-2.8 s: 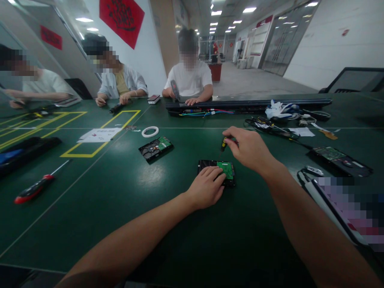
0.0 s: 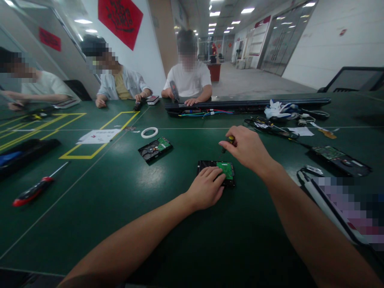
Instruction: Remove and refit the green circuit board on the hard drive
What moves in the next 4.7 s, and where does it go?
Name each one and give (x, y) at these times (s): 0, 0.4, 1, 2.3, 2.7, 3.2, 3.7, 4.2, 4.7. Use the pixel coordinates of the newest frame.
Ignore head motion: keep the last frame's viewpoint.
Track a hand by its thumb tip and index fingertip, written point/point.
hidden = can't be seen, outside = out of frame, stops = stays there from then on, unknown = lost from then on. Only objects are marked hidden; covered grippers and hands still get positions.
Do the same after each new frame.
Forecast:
right hand: (222, 142)/(226, 139) (224, 143)/(223, 141) (226, 141)/(217, 137) (227, 144)/(215, 138) (229, 144)/(216, 140) (229, 144)/(218, 140) (226, 143)/(218, 140) (219, 146)/(220, 142) (219, 146)/(217, 141)

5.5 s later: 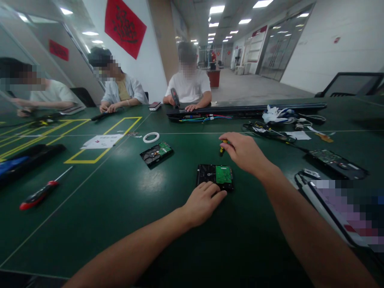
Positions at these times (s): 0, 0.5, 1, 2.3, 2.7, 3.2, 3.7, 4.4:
left hand: (219, 198)/(226, 193) (228, 201)/(222, 199) (233, 214)/(222, 205) (216, 187)/(223, 178) stops
right hand: (223, 144)/(218, 140) (226, 145)/(217, 140) (222, 145)/(216, 142) (224, 143)/(218, 141) (224, 144)/(218, 141) (223, 144)/(219, 142) (221, 145)/(220, 143) (219, 145)/(225, 145)

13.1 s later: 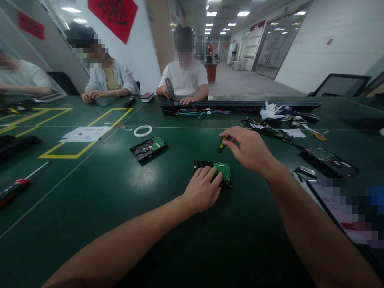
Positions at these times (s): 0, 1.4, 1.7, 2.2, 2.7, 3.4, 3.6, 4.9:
left hand: (220, 188)/(223, 175) (220, 188)/(223, 174) (220, 188)/(223, 175) (220, 188)/(223, 175) (221, 188)/(223, 175) (221, 188)/(223, 175) (221, 188)/(223, 174) (214, 190)/(215, 166)

